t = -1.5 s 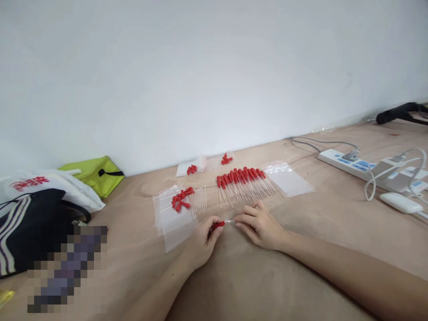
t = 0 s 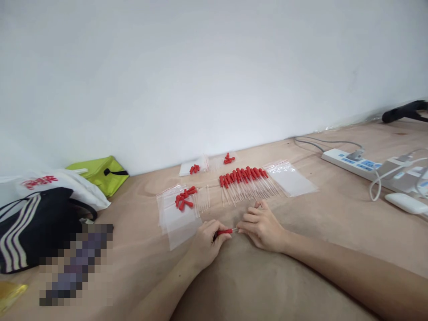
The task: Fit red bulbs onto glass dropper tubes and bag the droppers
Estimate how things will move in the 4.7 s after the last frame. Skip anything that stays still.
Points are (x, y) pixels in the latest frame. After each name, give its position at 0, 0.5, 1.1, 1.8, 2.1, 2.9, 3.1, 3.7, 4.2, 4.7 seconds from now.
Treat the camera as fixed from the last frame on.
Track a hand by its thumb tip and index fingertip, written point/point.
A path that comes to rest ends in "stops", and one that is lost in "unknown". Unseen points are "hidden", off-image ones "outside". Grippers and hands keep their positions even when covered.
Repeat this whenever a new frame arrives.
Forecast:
red rubber bulb: (225, 232) (223, 234) (262, 173) hidden hidden hidden hidden hidden hidden hidden
glass dropper tube: (237, 231) (237, 233) (271, 182) hidden hidden hidden hidden hidden hidden hidden
red rubber bulb: hidden hidden hidden hidden hidden hidden hidden (206, 182) (214, 213) (215, 227)
glass dropper tube: hidden hidden hidden hidden hidden (250, 207) (250, 207) (249, 208) (249, 207) (232, 214)
clear zip bag: (183, 225) (183, 225) (183, 225) (183, 225) (186, 223) (190, 219) (200, 216) (206, 218) (203, 214) (203, 214)
left hand: (228, 234)/(227, 237) (228, 236)/(226, 238) (227, 233)/(230, 230) (228, 233)/(231, 230) (192, 205)/(191, 200) (204, 205)/(198, 186) (214, 201)/(209, 185) (213, 183)/(211, 183) (212, 211)/(212, 212) (218, 229)/(220, 224)
right hand: (239, 228)/(239, 231) (239, 232)/(237, 231) (267, 174)/(265, 175) (246, 191)/(246, 193) (214, 192)/(215, 193) (254, 215)/(247, 206) (256, 215)/(248, 206) (256, 215)/(248, 210) (258, 214)/(250, 211) (240, 218)/(234, 218)

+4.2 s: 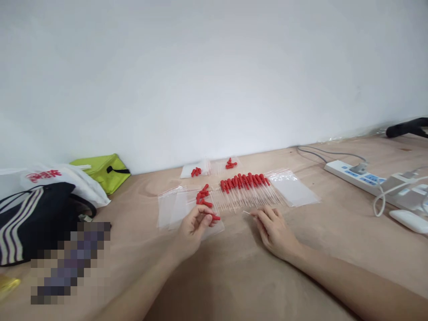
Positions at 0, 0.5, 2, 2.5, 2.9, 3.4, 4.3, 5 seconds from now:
red rubber bulb: (215, 218) (215, 231) (219, 244) (216, 229) (249, 180) hidden hidden hidden
glass dropper tube: (250, 213) (233, 220) (231, 240) (227, 228) hidden hidden hidden hidden
red rubber bulb: hidden hidden hidden hidden hidden hidden (201, 202) (212, 227)
left hand: (213, 215)/(212, 216) (218, 234)/(220, 229) (225, 244)/(226, 247) (215, 229)/(221, 223) (210, 229)/(212, 220) (211, 229)/(213, 227) (203, 208)/(209, 208) (212, 229)/(214, 224)
right hand: (259, 221)/(251, 218) (241, 225)/(235, 224) (234, 239)/(231, 245) (232, 231)/(229, 230) (249, 185)/(249, 181) (231, 196)/(231, 198) (224, 200)/(225, 201) (251, 218)/(248, 221)

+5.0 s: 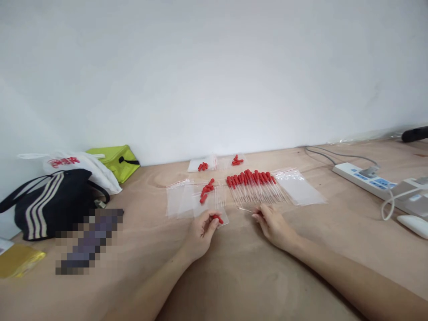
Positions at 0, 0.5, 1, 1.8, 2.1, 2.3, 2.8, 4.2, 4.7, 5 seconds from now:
red rubber bulb: (218, 218) (220, 224) (219, 223) (223, 234) (223, 235) (223, 237) (222, 230) hidden hidden hidden
glass dropper tube: (249, 211) (237, 217) (233, 223) (235, 230) (235, 231) (234, 233) (232, 229) hidden hidden hidden
red rubber bulb: hidden hidden hidden hidden hidden hidden hidden (203, 199) (209, 205) (220, 219)
glass dropper tube: hidden hidden hidden hidden hidden hidden hidden hidden (226, 188) (241, 213)
left hand: (218, 220)/(219, 215) (222, 230)/(217, 229) (222, 226)/(217, 226) (228, 235)/(229, 234) (229, 237)/(229, 237) (229, 237)/(229, 239) (228, 231)/(229, 232) (206, 201)/(203, 200) (208, 207)/(211, 201) (222, 221)/(225, 221)
right hand: (255, 213)/(253, 215) (248, 223)/(240, 223) (242, 228)/(235, 227) (245, 226)/(240, 232) (243, 229)/(240, 234) (241, 231)/(240, 238) (236, 230)/(235, 234) (227, 191)/(228, 192) (234, 195)/(233, 195) (250, 221)/(240, 216)

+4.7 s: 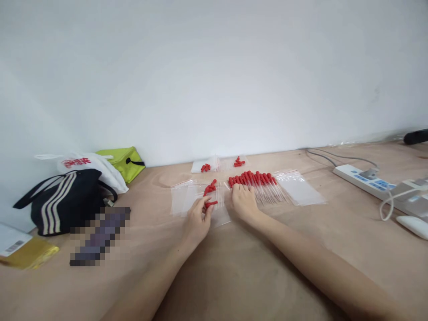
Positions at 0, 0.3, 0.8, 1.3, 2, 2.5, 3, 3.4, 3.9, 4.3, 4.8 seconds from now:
red rubber bulb: (211, 204) (222, 217) (223, 221) (225, 228) (226, 235) (227, 222) (245, 181) hidden hidden hidden hidden
glass dropper tube: (228, 188) (243, 212) (237, 221) (237, 227) (237, 232) (239, 222) hidden hidden hidden hidden hidden
red rubber bulb: hidden hidden hidden hidden hidden hidden hidden hidden (208, 188) (206, 194) (213, 213)
left hand: (211, 206)/(213, 200) (224, 219)/(227, 219) (226, 222)/(229, 223) (228, 229)/(232, 232) (232, 234)/(233, 238) (224, 223)/(228, 216) (217, 220)/(219, 220) (210, 202)/(211, 200) (212, 186)/(214, 185) (211, 192)/(211, 192) (216, 213)/(217, 215)
right hand: (236, 194)/(234, 195) (251, 219)/(241, 214) (247, 226)/(236, 222) (247, 226)/(237, 228) (243, 230)/(238, 237) (243, 222)/(241, 225) (245, 183)/(245, 183) (228, 190)/(230, 194) (222, 192)/(227, 194) (223, 192)/(227, 195) (253, 209)/(245, 205)

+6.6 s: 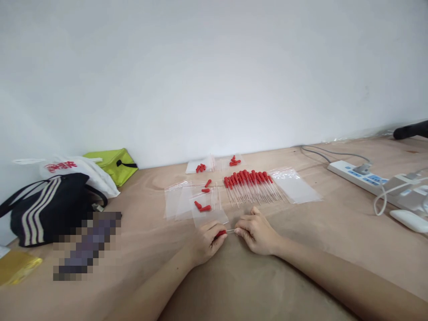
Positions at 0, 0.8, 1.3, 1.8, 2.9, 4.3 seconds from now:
red rubber bulb: (220, 234) (227, 207) (255, 187) hidden hidden hidden
glass dropper tube: (232, 231) (240, 210) hidden hidden hidden hidden
red rubber bulb: (206, 209) (206, 209) (206, 209) (206, 209) (207, 212) (218, 222)
left hand: (226, 233)/(228, 238) (217, 225)/(218, 215) (216, 223)/(217, 224) (207, 212)/(209, 214) (207, 215)/(210, 213) (221, 222)/(223, 224)
right hand: (238, 228)/(239, 236) (245, 210)/(244, 213) (252, 189)/(250, 186) (240, 185)/(242, 185) (250, 203)/(238, 196) (239, 225)/(232, 223)

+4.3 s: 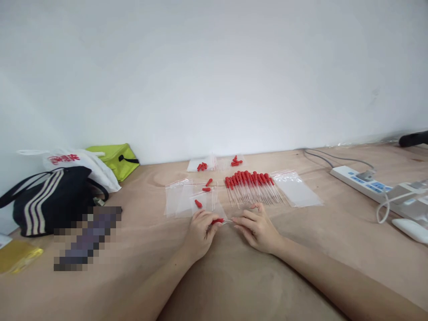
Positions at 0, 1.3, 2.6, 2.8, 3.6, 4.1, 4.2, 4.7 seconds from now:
red rubber bulb: (218, 221) (223, 206) hidden hidden hidden hidden hidden hidden
glass dropper tube: (231, 223) (234, 214) hidden hidden hidden hidden hidden hidden
red rubber bulb: (199, 204) hidden (197, 208) (197, 207) (217, 220) (220, 227) (221, 228) (218, 230)
glass dropper tube: hidden hidden hidden hidden (231, 218) (231, 225) (231, 227) (231, 229)
left hand: (221, 222)/(222, 224) (211, 212)/(210, 202) (199, 208)/(200, 203) (197, 208)/(200, 205) (220, 222)/(222, 221) (220, 227)/(227, 228) (221, 228)/(227, 229) (224, 231)/(225, 234)
right hand: (238, 226)/(231, 223) (237, 216)/(236, 218) (219, 191)/(219, 189) (226, 195)/(223, 193) (241, 221)/(235, 220) (242, 224)/(230, 223) (242, 224)/(233, 225) (239, 229)/(237, 234)

